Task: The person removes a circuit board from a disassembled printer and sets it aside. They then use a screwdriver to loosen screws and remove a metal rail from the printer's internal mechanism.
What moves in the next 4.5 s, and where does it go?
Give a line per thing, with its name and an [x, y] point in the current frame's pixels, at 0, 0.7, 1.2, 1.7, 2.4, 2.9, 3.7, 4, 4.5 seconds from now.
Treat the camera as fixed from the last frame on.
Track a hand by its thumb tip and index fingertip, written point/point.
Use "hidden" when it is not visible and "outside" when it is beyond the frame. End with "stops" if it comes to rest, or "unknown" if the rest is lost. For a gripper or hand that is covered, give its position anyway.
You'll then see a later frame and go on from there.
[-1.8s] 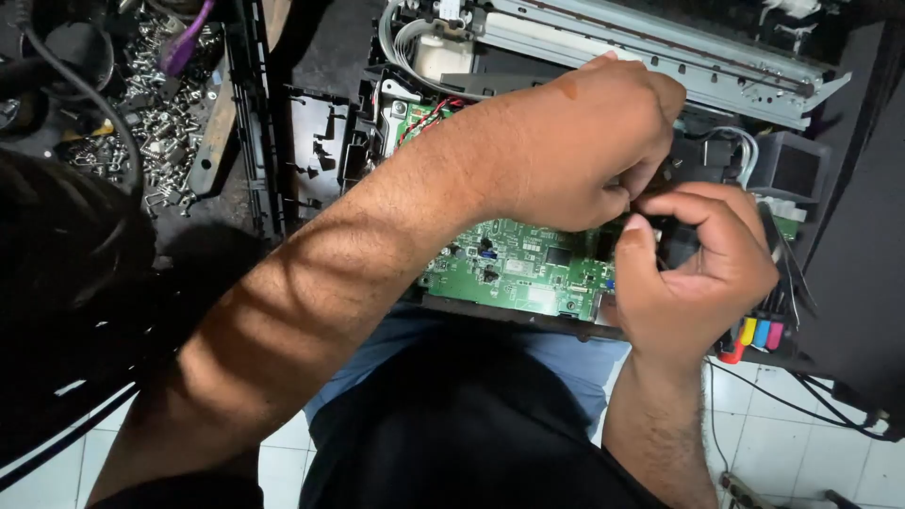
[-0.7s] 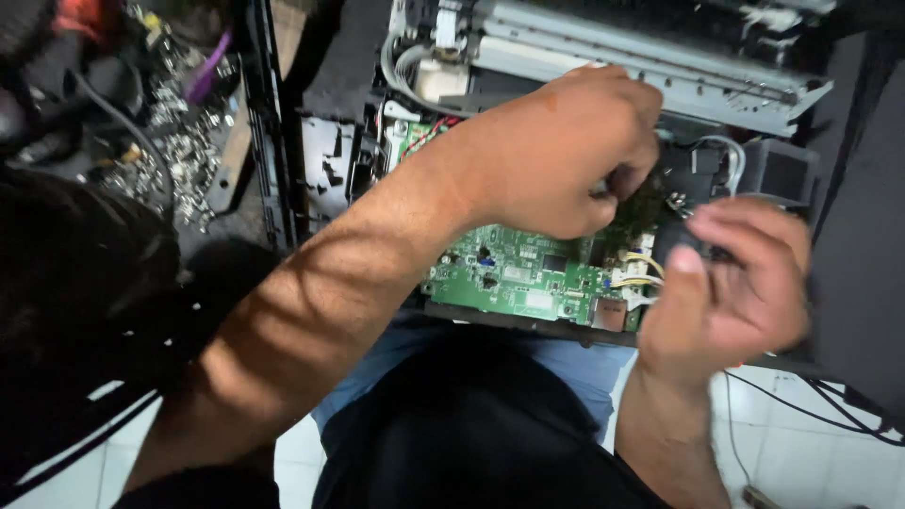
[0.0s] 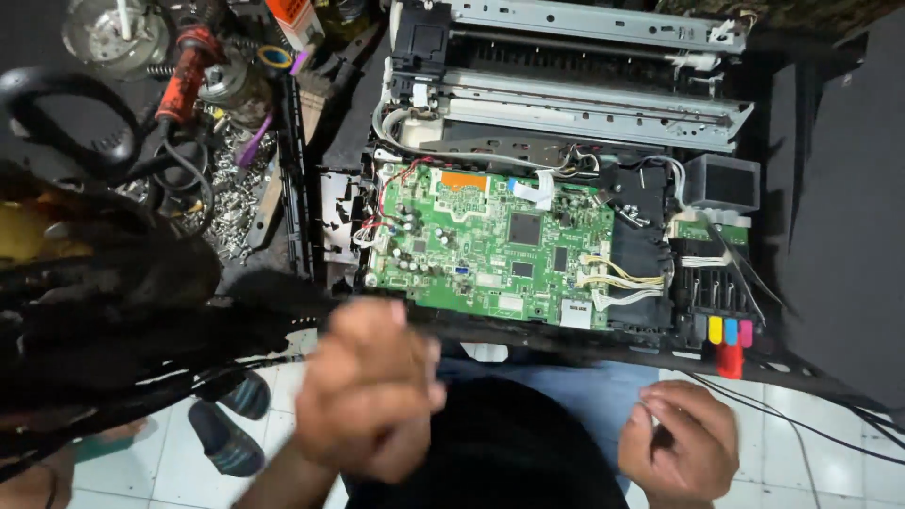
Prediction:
green circuit board: [492, 243] [492, 243] [492, 243] [492, 243] [492, 243] [494, 242] [531, 285] [533, 258] [690, 116]
left hand: [425, 396]/[434, 407] [374, 434]/[391, 383] [374, 439]/[391, 387] [377, 441]/[395, 393] [357, 397]/[367, 369] [391, 285]/[330, 221] [378, 309]/[359, 259] [375, 246]/[369, 217] [363, 252]/[365, 223]
right hand: [644, 403]/[654, 398] [650, 339]/[819, 340] [674, 360]/[751, 334] [648, 297]/[638, 246] [588, 363]/[621, 295] [582, 325]/[590, 298] [670, 322]/[662, 292] [698, 262]/[685, 245] outside/[897, 143]

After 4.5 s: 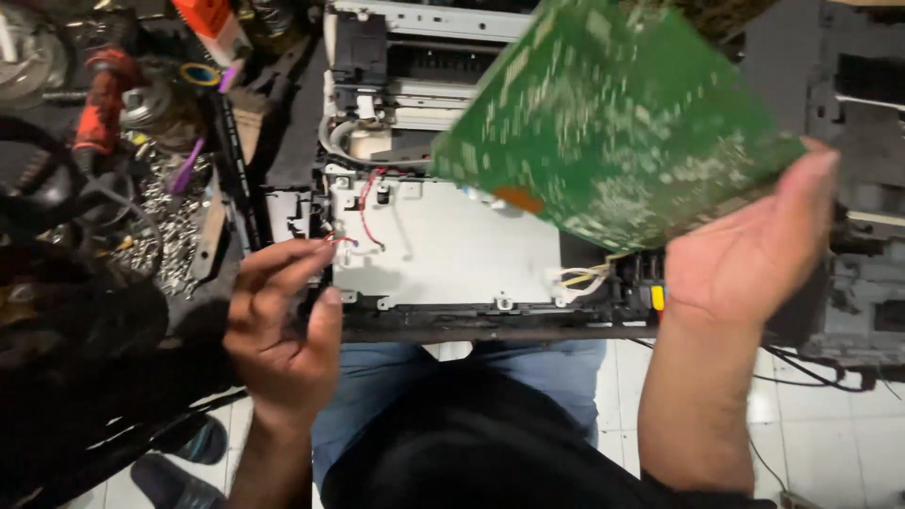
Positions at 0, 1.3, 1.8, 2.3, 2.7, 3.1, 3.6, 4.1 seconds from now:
green circuit board: [615, 127] outside outside [894, 132] outside outside outside outside
gray plastic printer housing: [848, 156] [848, 156] [848, 156] [848, 156] [848, 156] outside outside outside
left hand: [328, 280]/[326, 251] [370, 391]/[389, 385] [249, 409]/[250, 351] [338, 421]/[311, 377] [678, 457]/[727, 373] [747, 361]/[806, 302] [782, 339]/[839, 290] [799, 315]/[848, 252]
right hand: [817, 168]/[774, 139] outside [886, 216]/[902, 172] [832, 230]/[866, 175] [852, 232]/[883, 169] [885, 240]/outside outside outside

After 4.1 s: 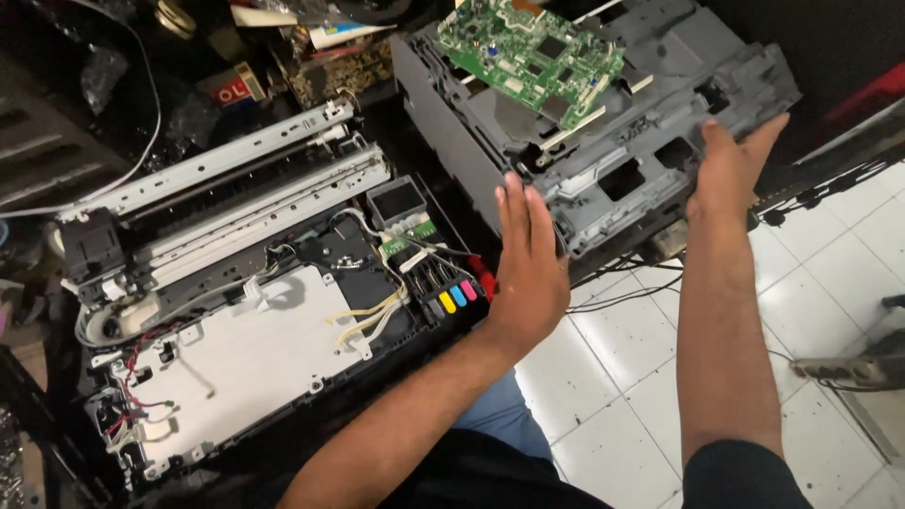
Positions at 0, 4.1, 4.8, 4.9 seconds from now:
gray plastic printer housing: [594, 113] [551, 181] stops
wooden-handled brush: hidden [41, 382] outside outside
left hand: [564, 252]/[531, 196] [78, 408]/[46, 437] outside outside
right hand: [716, 120]/[790, 122] [515, 308]/[522, 294] [534, 325]/[541, 305] [538, 335]/[546, 314]

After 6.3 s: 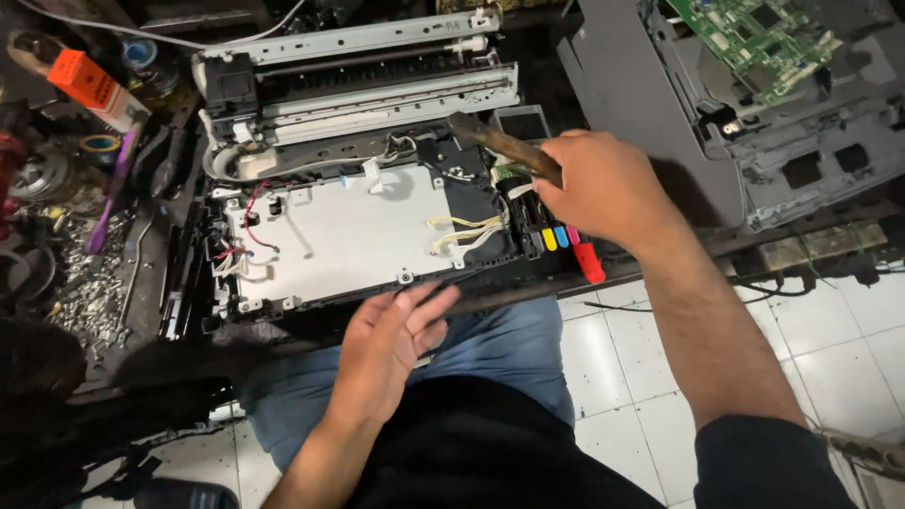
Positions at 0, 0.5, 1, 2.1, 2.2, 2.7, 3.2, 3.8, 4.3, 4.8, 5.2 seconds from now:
open printer chassis: [375, 163] [370, 162] [358, 188] [360, 187] [362, 190] [365, 188] [359, 187] [360, 188] [356, 195] [376, 214] [381, 225]
wooden-handled brush: [520, 151] [594, 231] [594, 215] [592, 149] [593, 150] [584, 179] [546, 163] [588, 163] [607, 224] [561, 121] [554, 127]
red-handled screwdriver: [587, 260] [574, 261] [570, 243] [577, 197] [556, 195] [556, 195] [558, 192] [582, 181] [583, 177] hidden hidden
metal tweezers: [560, 194] [570, 209] [580, 222] [581, 162] [581, 157] hidden hidden [573, 163] [586, 167] hidden hidden
left hand: [405, 299]/[408, 299] [409, 269]/[405, 306] [372, 311]/[364, 354] [369, 309]/[381, 343] [368, 309]/[375, 351] [372, 308]/[380, 346] [369, 311]/[390, 331] [370, 309]/[396, 317] [362, 319]/[351, 365] [344, 350]/[332, 368] [342, 359]/[324, 413]
right hand: [540, 184]/[559, 188] [578, 263]/[599, 271] [573, 241]/[596, 256] [596, 180]/[612, 192] [597, 178]/[614, 190] [559, 207]/[570, 215] [549, 204]/[554, 206] [594, 201]/[602, 199] [587, 213]/[575, 190] [541, 135]/[535, 97] [540, 134]/[545, 123]

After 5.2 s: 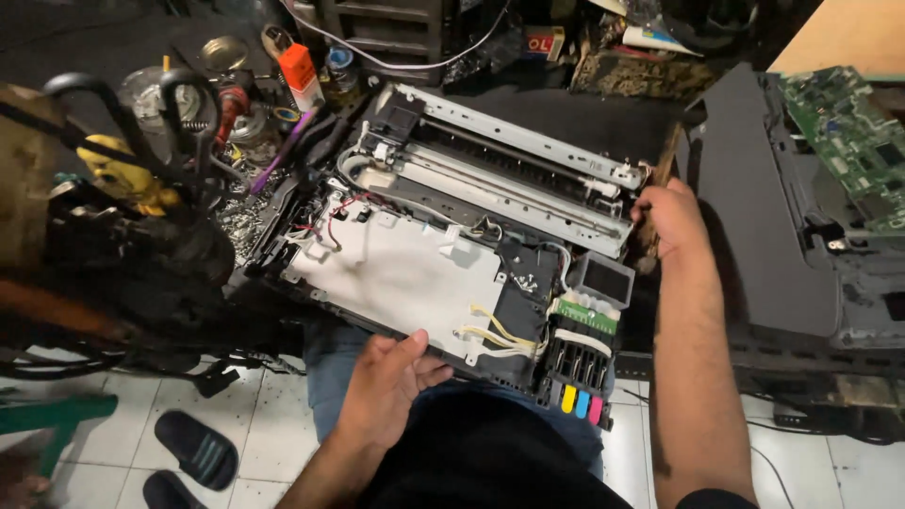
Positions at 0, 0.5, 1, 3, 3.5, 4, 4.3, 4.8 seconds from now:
open printer chassis: [474, 240] [468, 255] [497, 244] [544, 207] [535, 208] stops
wooden-handled brush: [658, 198] [674, 243] [688, 278] [773, 299] [704, 320] [705, 328] stops
long black plastic strip: [280, 226] [280, 226] [280, 226] [280, 226] [319, 186] [314, 190] [323, 185] hidden
black plastic cover with silver plate: hidden hidden [274, 241] [274, 241] [304, 214] [299, 211] hidden hidden
left hand: [425, 334]/[398, 374] [396, 339]/[409, 341] [397, 283]/[383, 293] [409, 209]/[408, 223] [323, 218]/[293, 214] [306, 222]/[273, 194] [304, 193]/[268, 180] [300, 191]/[278, 164]
right hand: [643, 201]/[650, 193] [657, 248]/[663, 234] [666, 286]/[675, 276] [767, 304]/[770, 307] [672, 322]/[689, 328] [686, 316]/[695, 324] [686, 314]/[694, 315] [679, 317]/[695, 318]

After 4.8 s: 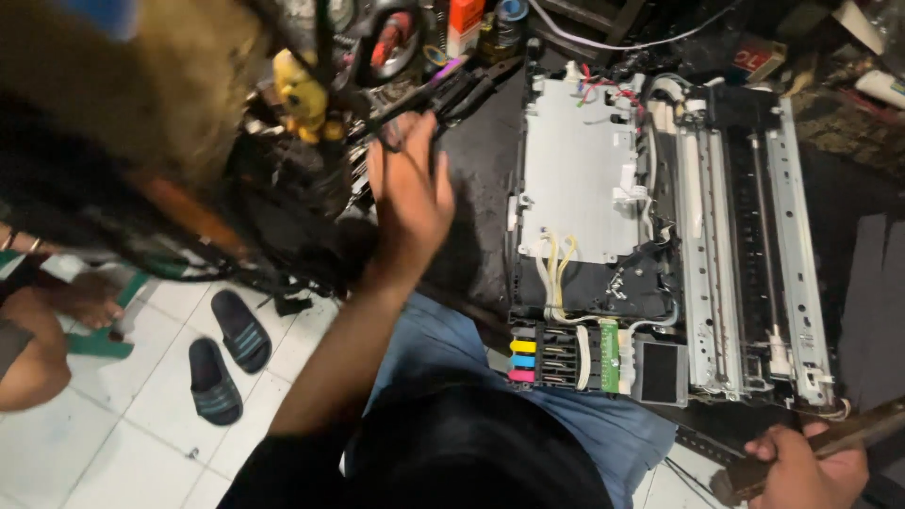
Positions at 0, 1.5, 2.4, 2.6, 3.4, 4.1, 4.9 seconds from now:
open printer chassis: [658, 240] [625, 218] [637, 219] [641, 214] [617, 242] [588, 272] [594, 276]
wooden-handled brush: [809, 450] outside hidden hidden [815, 314] stops
left hand: [438, 150]/[428, 116] [475, 259]/[500, 216] [472, 269]/[485, 228] [461, 265]/[466, 225] [447, 309]/[452, 279] [474, 253]/[445, 208] [461, 290]/[452, 265]
right hand: [782, 422]/[805, 435] [893, 489]/[846, 447] [794, 289]/[807, 265] [793, 302]/[808, 271] [780, 477]/[859, 446] [634, 451]/[642, 443] [669, 440]/[669, 426]

